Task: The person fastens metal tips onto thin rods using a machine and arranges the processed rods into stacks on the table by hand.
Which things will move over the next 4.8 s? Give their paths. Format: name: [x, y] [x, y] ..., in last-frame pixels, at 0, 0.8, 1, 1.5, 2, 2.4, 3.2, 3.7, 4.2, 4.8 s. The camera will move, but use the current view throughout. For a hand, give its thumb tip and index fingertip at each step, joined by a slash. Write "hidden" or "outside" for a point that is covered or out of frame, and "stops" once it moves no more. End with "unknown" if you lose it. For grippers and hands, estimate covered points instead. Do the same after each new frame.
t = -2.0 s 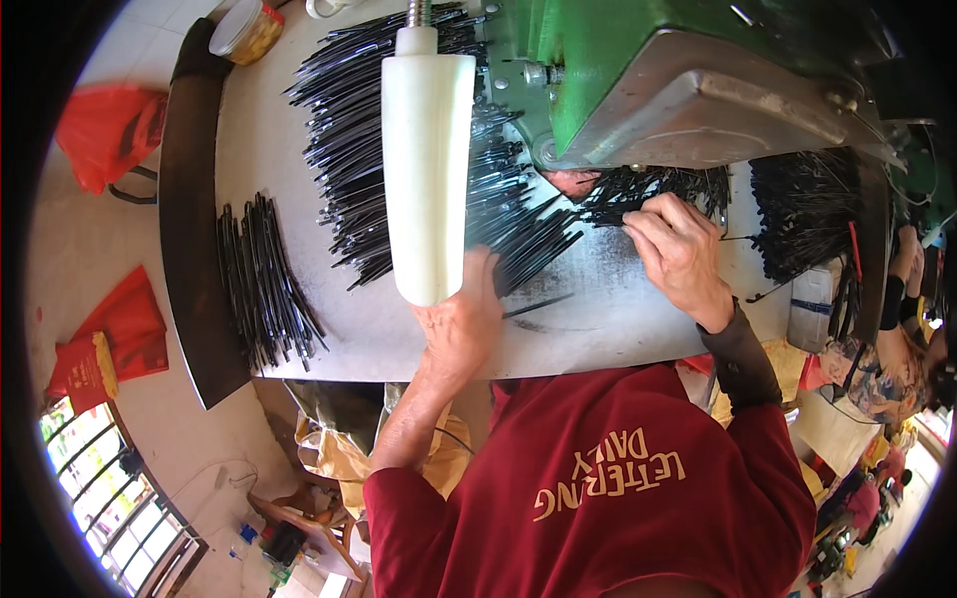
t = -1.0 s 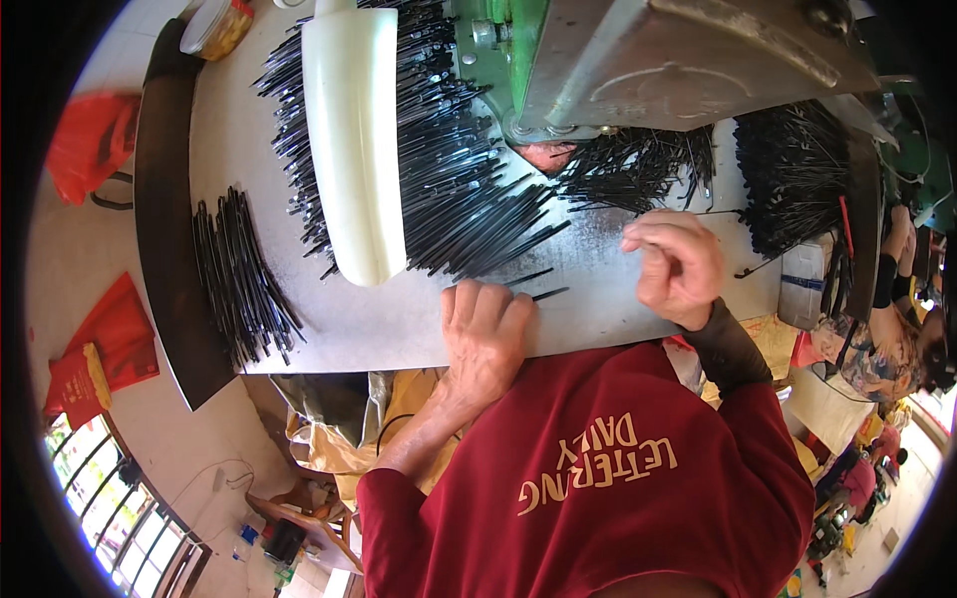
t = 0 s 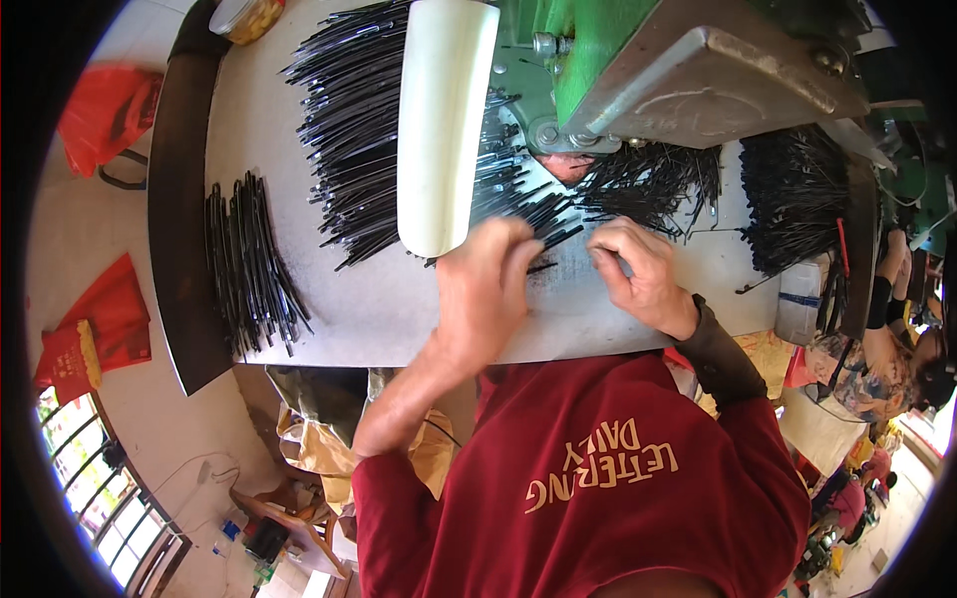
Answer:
short black channel rod: [552, 236] [553, 146] [558, 145] [556, 184] [552, 228] [548, 265] [609, 227] [609, 203] [613, 193] [610, 192]
thin black wire link: [595, 247] [587, 171] [586, 169] [600, 159] hidden hidden hidden [585, 194] [596, 177] [597, 173]
left hand: [528, 248]/[527, 237] [537, 168]/[544, 153] [533, 176]/[548, 156] [537, 176]/[563, 159] [569, 195]/[572, 150] [460, 199]/[462, 184] [489, 179]/[512, 143] [536, 173]/[544, 153] [550, 172]/[556, 153] [552, 170]/[555, 160]
right hand: [596, 250]/[597, 244] [587, 187]/[580, 172] [588, 187]/[579, 174] [601, 170]/[588, 159] [599, 157]/[582, 166] [557, 246]/[547, 250] [593, 245]/[600, 238] [586, 217]/[582, 199] [592, 199]/[587, 181] [596, 193]/[588, 177]

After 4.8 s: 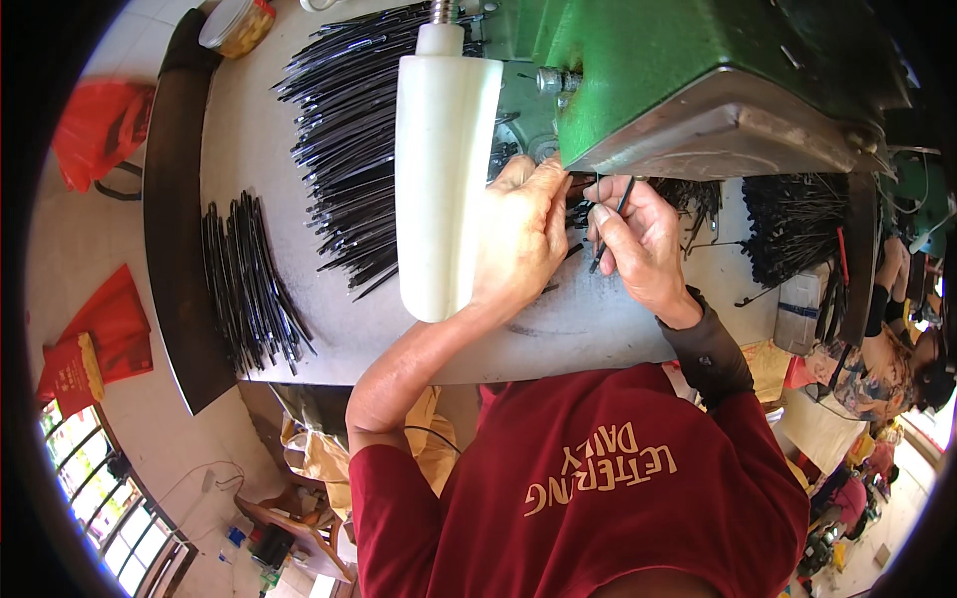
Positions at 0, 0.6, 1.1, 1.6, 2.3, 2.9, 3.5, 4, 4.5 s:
short black channel rod: [613, 221] [617, 219] [621, 220] [615, 220] [611, 211] [570, 208] hidden hidden hidden
long black metal-tipped rib: hidden hidden hidden hidden [586, 204] [529, 214] [535, 167] [543, 146] [539, 151]
left hand: [553, 190]/[557, 180] [547, 181]/[558, 172] [552, 179]/[559, 175] [550, 179]/[558, 178] [540, 212]/[553, 168] [517, 226]/[521, 251] [510, 185]/[532, 184] [517, 145]/[527, 158] [511, 143]/[525, 158]
right hand: [597, 212]/[589, 195] [605, 200]/[595, 186] [609, 202]/[600, 185] [603, 203]/[594, 188] [602, 197]/[590, 193] [590, 181]/[557, 181] [682, 167]/[658, 155] [678, 162]/[658, 150] [670, 162]/[655, 149]

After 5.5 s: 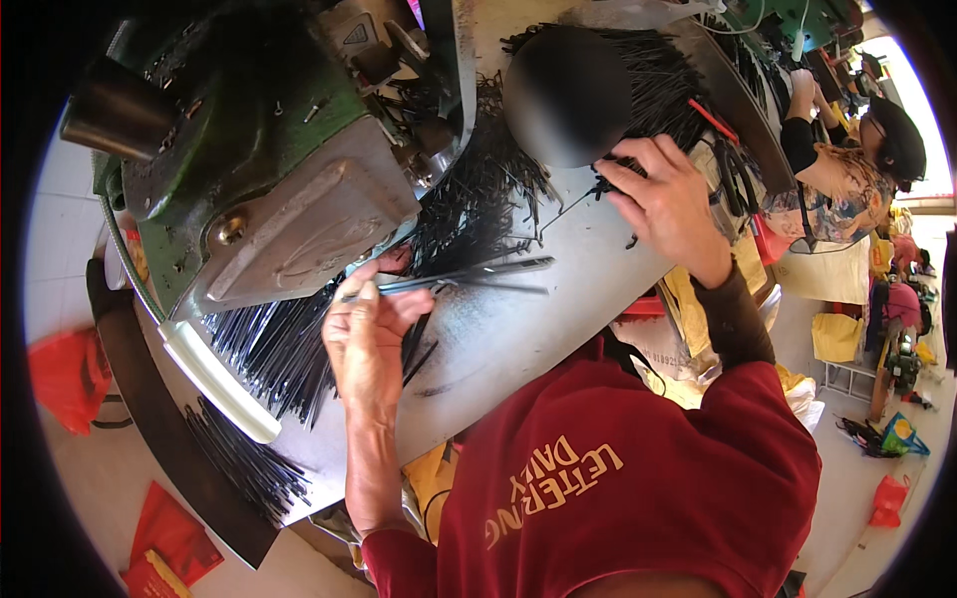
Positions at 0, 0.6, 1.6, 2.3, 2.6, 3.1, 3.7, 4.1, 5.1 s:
long black metal-tipped rib: [441, 280] [430, 334] [425, 354] [428, 358] [428, 358] [423, 358] [420, 354] [439, 338] [429, 335]
long thin black rod: [576, 203] [434, 356] [497, 316] [493, 303] [488, 302] [482, 305] [511, 278] [458, 333] [461, 357]
left hand: [364, 285]/[380, 272] [394, 283]/[402, 285] [399, 257]/[392, 237] [405, 253]/[400, 234] [404, 250]/[404, 246] [401, 251]/[404, 246] [398, 253]/[394, 249] [409, 246]/[388, 235] [395, 237]/[385, 221]
right hand: [617, 195]/[607, 174] [428, 273]/[414, 260] [411, 237]/[408, 248] [416, 226]/[410, 234] [415, 229]/[409, 239] [409, 228]/[402, 233] [417, 219]/[433, 246] [431, 301]/[460, 330] [421, 287]/[430, 328]

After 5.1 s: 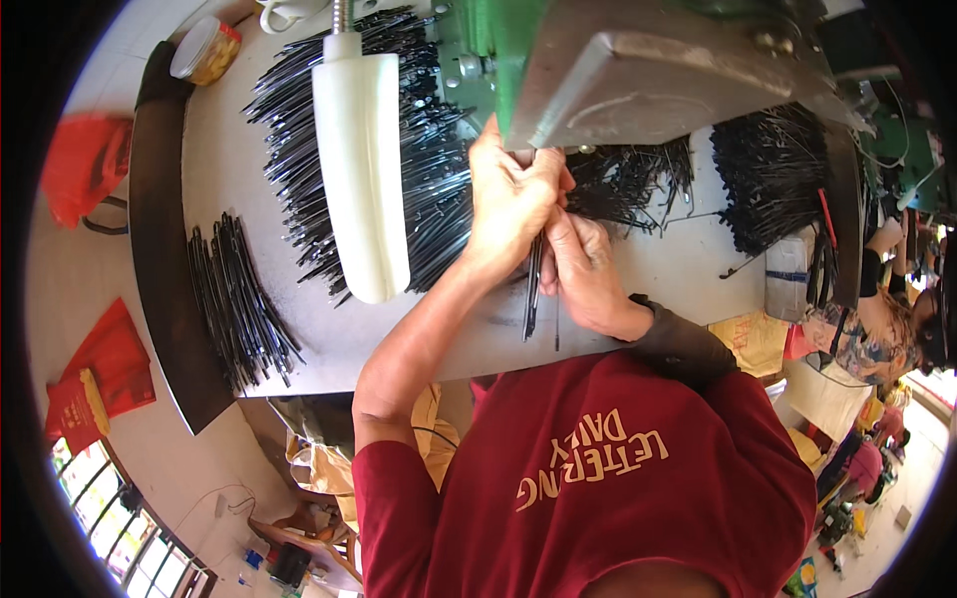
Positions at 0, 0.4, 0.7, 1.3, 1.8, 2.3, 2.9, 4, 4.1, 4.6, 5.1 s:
short black channel rod: hidden [519, 300] [519, 300] [519, 300] [519, 300] [519, 300] [519, 300] [502, 319] [509, 323] [513, 274] [517, 220]
long black metal-tipped rib: [535, 262] [292, 280] hidden hidden hidden hidden hidden hidden hidden hidden hidden
short black channel rod: hidden hidden hidden [536, 254] [530, 275] [538, 292] [527, 304] [539, 277] stops
left hand: [556, 151]/[550, 130] [285, 241]/[268, 220] [485, 313]/[484, 300] [504, 315]/[512, 301] [506, 325]/[512, 305] [511, 342]/[526, 319] [511, 351]/[518, 342] [513, 349]/[522, 335] [512, 347]/[522, 325] [524, 325]/[521, 317] [519, 315]/[519, 284]
right hand: [551, 212]/[535, 256] [603, 222]/[605, 204] [610, 219]/[610, 210] [611, 230]/[609, 214] [578, 265]/[583, 255] [585, 279]/[583, 259] [579, 304]/[580, 297] [570, 283]/[568, 277] [578, 281]/[578, 274] [591, 262]/[587, 244] [595, 222]/[592, 213]

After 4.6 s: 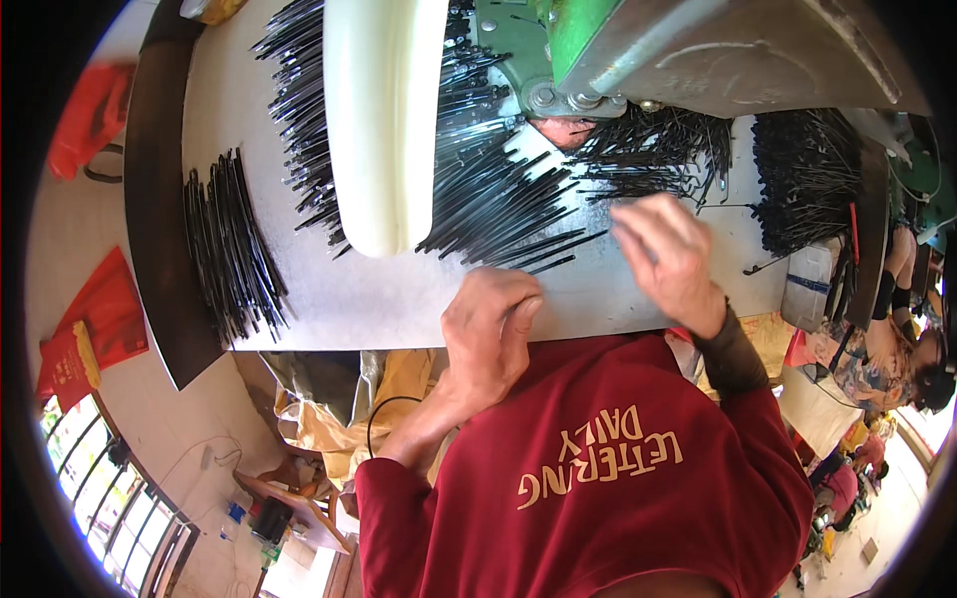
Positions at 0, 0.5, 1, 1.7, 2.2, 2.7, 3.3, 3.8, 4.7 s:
short black channel rod: [539, 239] [549, 177] [559, 116] [562, 114] hidden hidden [597, 122] [613, 234] [628, 165]
thin black wire link: hidden [602, 191] [580, 162] [582, 141] [600, 126] [595, 120] hidden hidden [586, 167]
left hand: [538, 297]/[537, 288] [533, 284]/[538, 251] [551, 144]/[554, 131] [561, 137]/[561, 125] [548, 135]/[559, 120] [546, 130]/[567, 111] [555, 157]/[554, 119] [414, 116]/[418, 110] [522, 164]/[539, 120]
right hand: [616, 236]/[615, 216] [624, 194]/[623, 182] [590, 175]/[582, 162] [586, 157]/[578, 138] [597, 140]/[588, 133] [598, 127]/[583, 114] [590, 116]/[573, 137] [589, 258]/[594, 251] [586, 189]/[588, 179]

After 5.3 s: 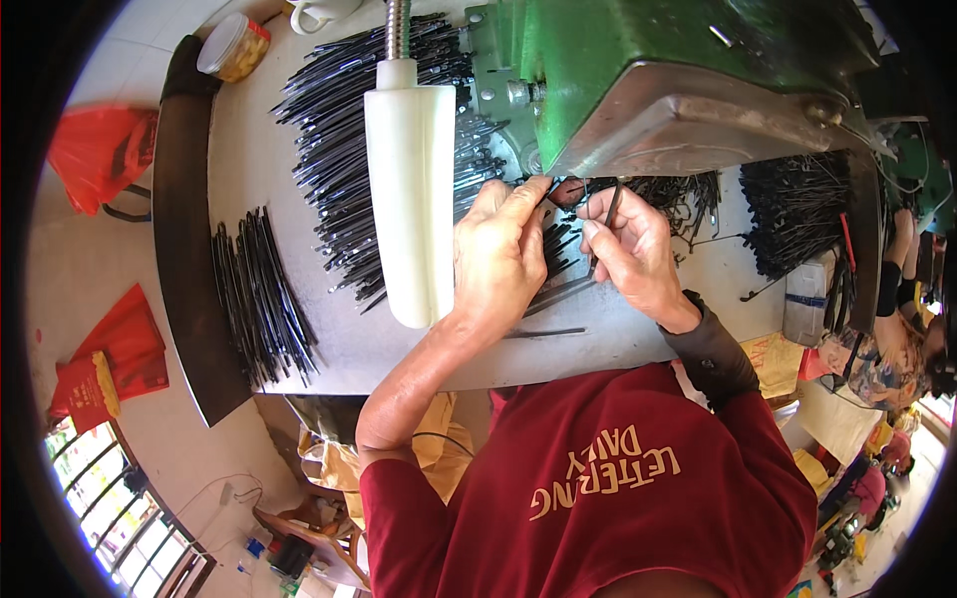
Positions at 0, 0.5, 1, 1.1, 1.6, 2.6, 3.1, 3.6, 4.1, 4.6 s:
short black channel rod: [607, 224] [610, 215] [605, 213] [591, 223] [563, 210] hidden hidden hidden hidden hidden
thin black wire link: [580, 217] [594, 191] [592, 185] hidden hidden hidden hidden hidden hidden hidden
long black metal-tipped rib: [549, 191] [557, 195] [566, 199] [567, 200] [531, 214] [534, 155] [522, 153] [568, 169] [571, 238] [591, 296]
left hand: [531, 217]/[543, 182] [535, 198]/[555, 169] [537, 223]/[554, 176] [534, 232]/[543, 197] [513, 242]/[519, 262] [512, 162]/[523, 180] [501, 150]/[518, 179] [484, 148]/[497, 154] [499, 216]/[513, 208] [527, 259]/[535, 252]
right hand: [586, 227]/[584, 216] [592, 203]/[587, 197] [595, 202]/[587, 208] [596, 203]/[577, 213] [568, 189]/[527, 186] [663, 163]/[638, 147] [647, 160]/[636, 162] [642, 156]/[612, 159] [769, 264]/[776, 246] [723, 243]/[730, 223]

